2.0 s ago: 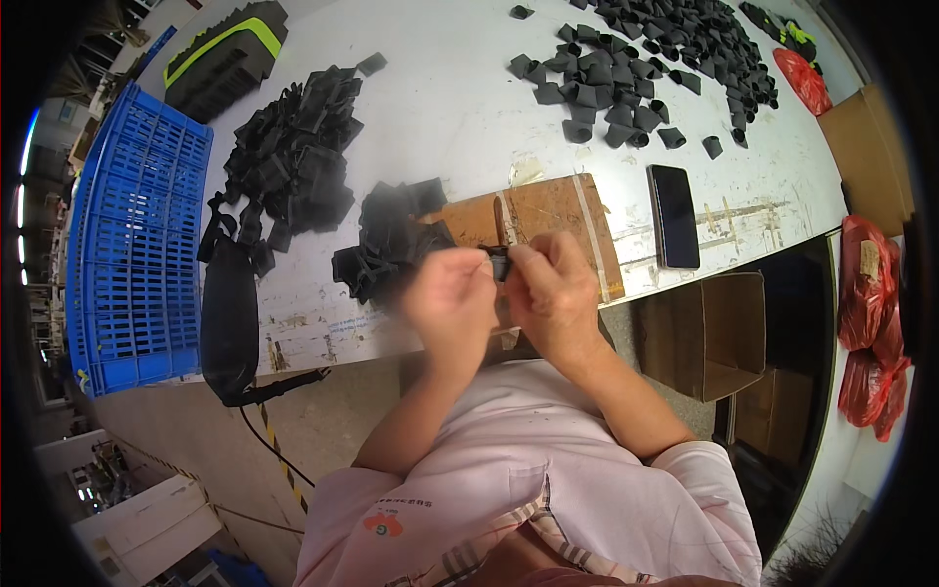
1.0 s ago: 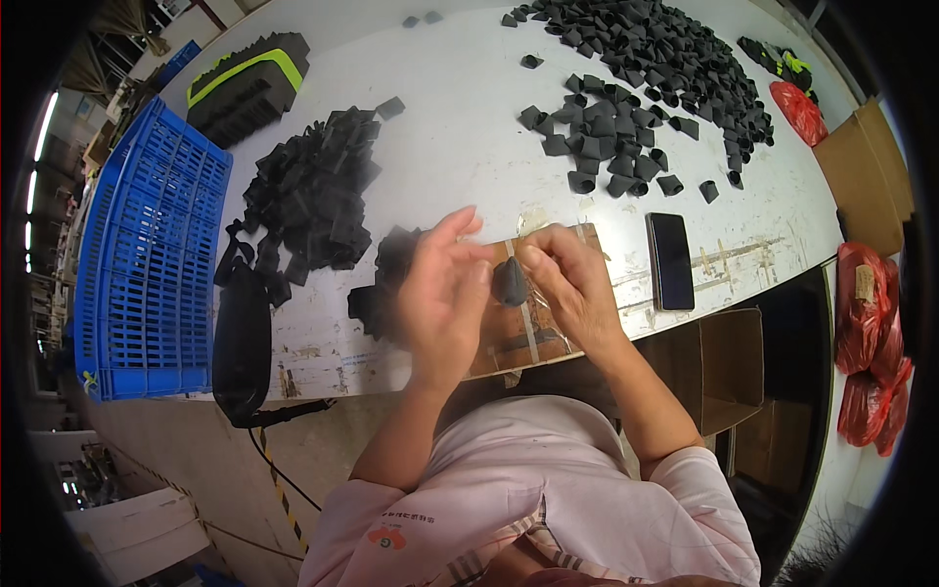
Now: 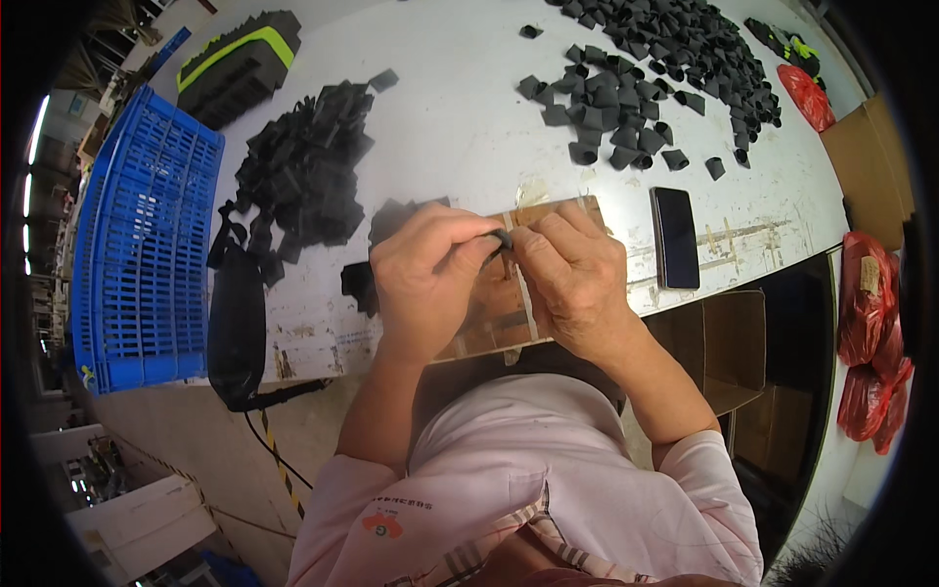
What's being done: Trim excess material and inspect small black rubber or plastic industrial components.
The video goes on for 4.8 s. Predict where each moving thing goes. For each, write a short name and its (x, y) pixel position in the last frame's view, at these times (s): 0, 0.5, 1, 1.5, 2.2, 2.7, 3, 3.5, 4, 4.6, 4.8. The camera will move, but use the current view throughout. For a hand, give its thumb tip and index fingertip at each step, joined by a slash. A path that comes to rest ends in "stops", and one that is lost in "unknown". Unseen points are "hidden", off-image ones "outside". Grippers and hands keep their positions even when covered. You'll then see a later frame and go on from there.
small black fabric sleeve: hidden (464, 306) (506, 333) (500, 305) (500, 302) (494, 249) (511, 249) (501, 246) (507, 247) (471, 235) (482, 248)
left hand: (490, 236)/(488, 225) (478, 308)/(458, 283) (483, 335)/(493, 326) (490, 314)/(492, 307) (486, 312)/(486, 283) (460, 238)/(469, 220) (480, 241)/(481, 203) (485, 238)/(479, 230) (485, 249)/(480, 242) (423, 227)/(435, 221) (438, 244)/(449, 235)
right hand: (520, 270)/(515, 237) (601, 135)/(582, 136) (492, 304)/(490, 322) (506, 301)/(503, 303) (516, 296)/(512, 292) (505, 222)/(510, 250) (511, 218)/(517, 248) (485, 281)/(509, 231) (507, 265)/(517, 252) (511, 255)/(515, 230) (521, 255)/(518, 234)

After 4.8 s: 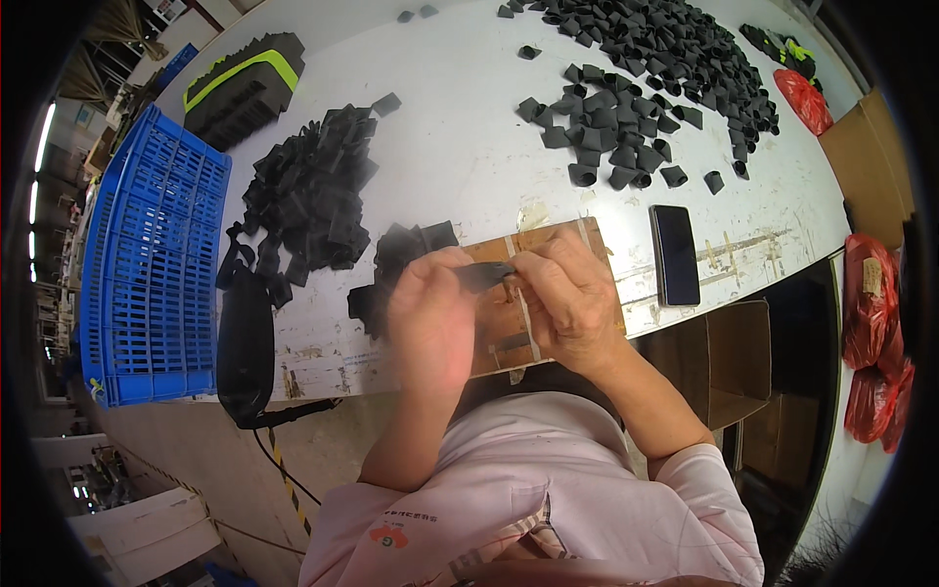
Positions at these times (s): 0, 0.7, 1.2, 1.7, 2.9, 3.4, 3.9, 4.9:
small black fabric sleeve: hidden (470, 332) (507, 332) (519, 327) (500, 285) (501, 278) (482, 279) hidden
left hand: (440, 272)/(451, 264) (469, 349)/(460, 322) (491, 346)/(490, 342) (510, 337)/(511, 328) (469, 283)/(484, 255) (477, 263)/(476, 249) (438, 275)/(446, 273) (450, 234)/(439, 224)
right hand: (520, 282)/(517, 262) (605, 145)/(588, 163) (505, 329)/(510, 317) (526, 310)/(521, 315) (508, 256)/(511, 285) (494, 313)/(521, 257) (508, 275)/(514, 263) (545, 292)/(537, 309)

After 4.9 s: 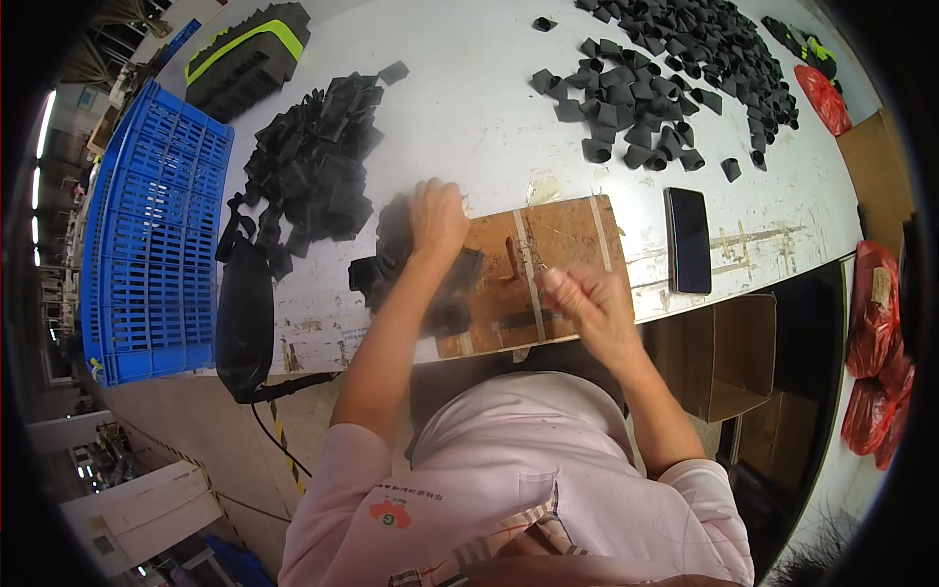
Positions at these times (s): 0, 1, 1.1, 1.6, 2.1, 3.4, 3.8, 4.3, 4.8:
small black fabric sleeve: (445, 203) (500, 273) (499, 272) (504, 273) (507, 278) (502, 244) (511, 254) (524, 256) (483, 242)
left hand: (457, 204)/(447, 194) (507, 298)/(493, 284) (510, 297)/(497, 283) (498, 293)/(498, 288) (495, 290)/(495, 288) (468, 230)/(482, 214) (479, 247)/(479, 228) (513, 251)/(514, 227) (438, 229)/(451, 228)
right hand: (556, 270)/(546, 287) (513, 295)/(531, 292) (511, 298)/(528, 295) (519, 303)/(527, 304) (521, 300)/(519, 285) (520, 207)/(522, 243) (521, 221)/(524, 257) (521, 261)/(537, 231) (507, 259)/(512, 232)

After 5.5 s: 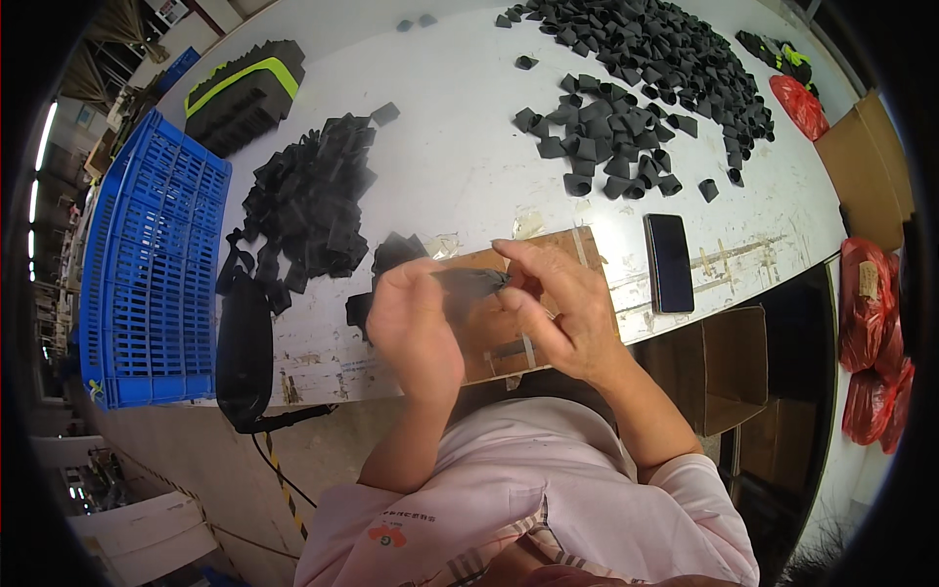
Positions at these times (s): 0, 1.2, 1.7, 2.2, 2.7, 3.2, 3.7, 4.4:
small black fabric sleeve: (469, 285) (489, 283) hidden hidden hidden hidden hidden hidden
small black fabric sleeve: hidden hidden hidden (351, 290) (480, 323) (495, 324) (499, 334) (491, 288)
left hand: (423, 279)/(429, 273) (483, 285)/(477, 276) (348, 306)/(335, 294) (331, 293)/(334, 292) (459, 333)/(454, 320) (498, 343)/(493, 332) (486, 346)/(486, 316) (456, 274)/(471, 252)
right hand: (509, 298)/(500, 267) (519, 293)/(510, 275) (566, 243)/(549, 252) (458, 356)/(460, 345) (492, 339)/(502, 331) (501, 351)/(507, 323) (509, 332)/(513, 328) (499, 248)/(502, 283)

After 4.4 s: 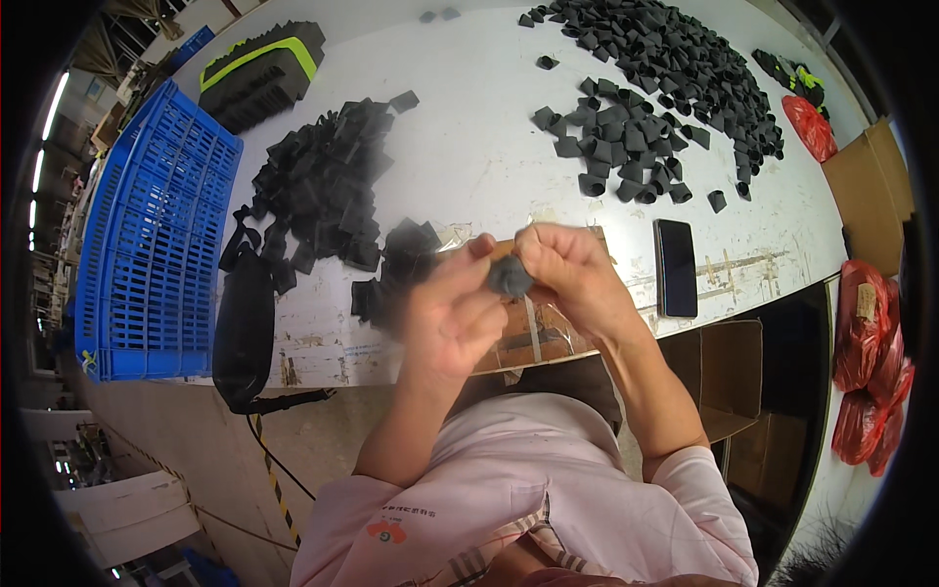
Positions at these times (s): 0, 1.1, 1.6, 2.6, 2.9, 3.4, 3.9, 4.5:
small black fabric sleeve: (509, 277) (523, 271) (536, 272) (496, 273) (499, 274) hidden hidden hidden
small black fabric sleeve: hidden hidden hidden hidden hidden hidden (352, 289) (523, 329)
left hand: (475, 262)/(491, 241) (512, 273)/(512, 253) (515, 268)/(522, 256) (459, 270)/(464, 271) (459, 274)/(465, 274) (362, 283)/(343, 270) (337, 292)/(333, 292) (477, 321)/(488, 306)
right hand: (521, 238)/(521, 273) (516, 291)/(541, 245) (514, 289)/(531, 270) (524, 285)/(531, 268) (526, 290)/(532, 275) (626, 185)/(594, 200) (487, 357)/(489, 358) (524, 318)/(509, 321)

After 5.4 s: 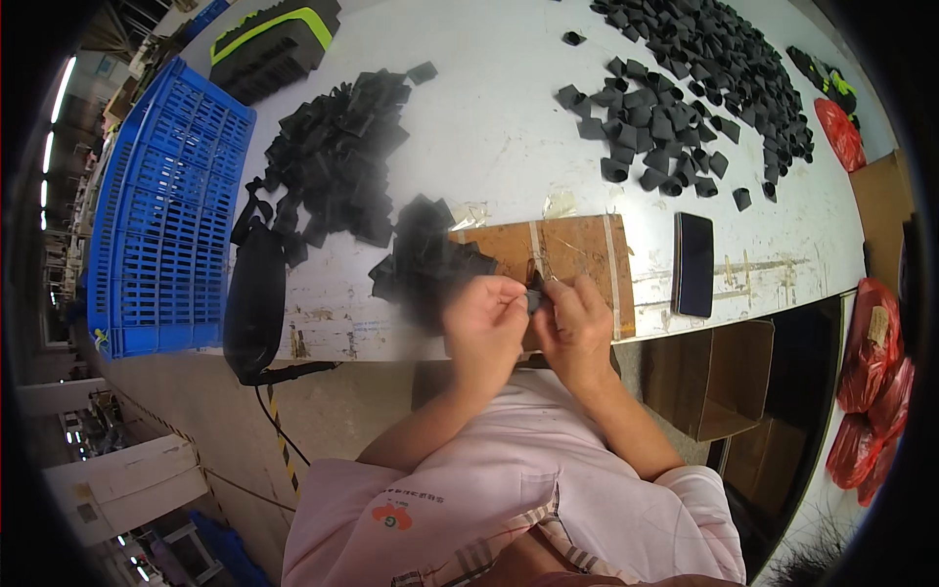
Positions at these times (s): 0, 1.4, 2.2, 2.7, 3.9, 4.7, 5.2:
small black fabric sleeve: (533, 298) (520, 270) (505, 264) (506, 268) hidden hidden hidden
small black fabric sleeve: hidden hidden hidden hidden (387, 235) (536, 321) (530, 293)
left hand: (521, 300)/(519, 291) (497, 256)/(500, 243) (461, 254)/(470, 245) (464, 268)/(469, 268) (371, 240)/(366, 243) (509, 328)/(516, 315) (530, 312)/(528, 308)
right hand: (542, 302)/(549, 290) (536, 251)/(539, 272) (520, 293)/(540, 251) (543, 276)/(536, 258) (523, 326)/(525, 339) (548, 300)/(535, 302) (540, 311)/(546, 297)

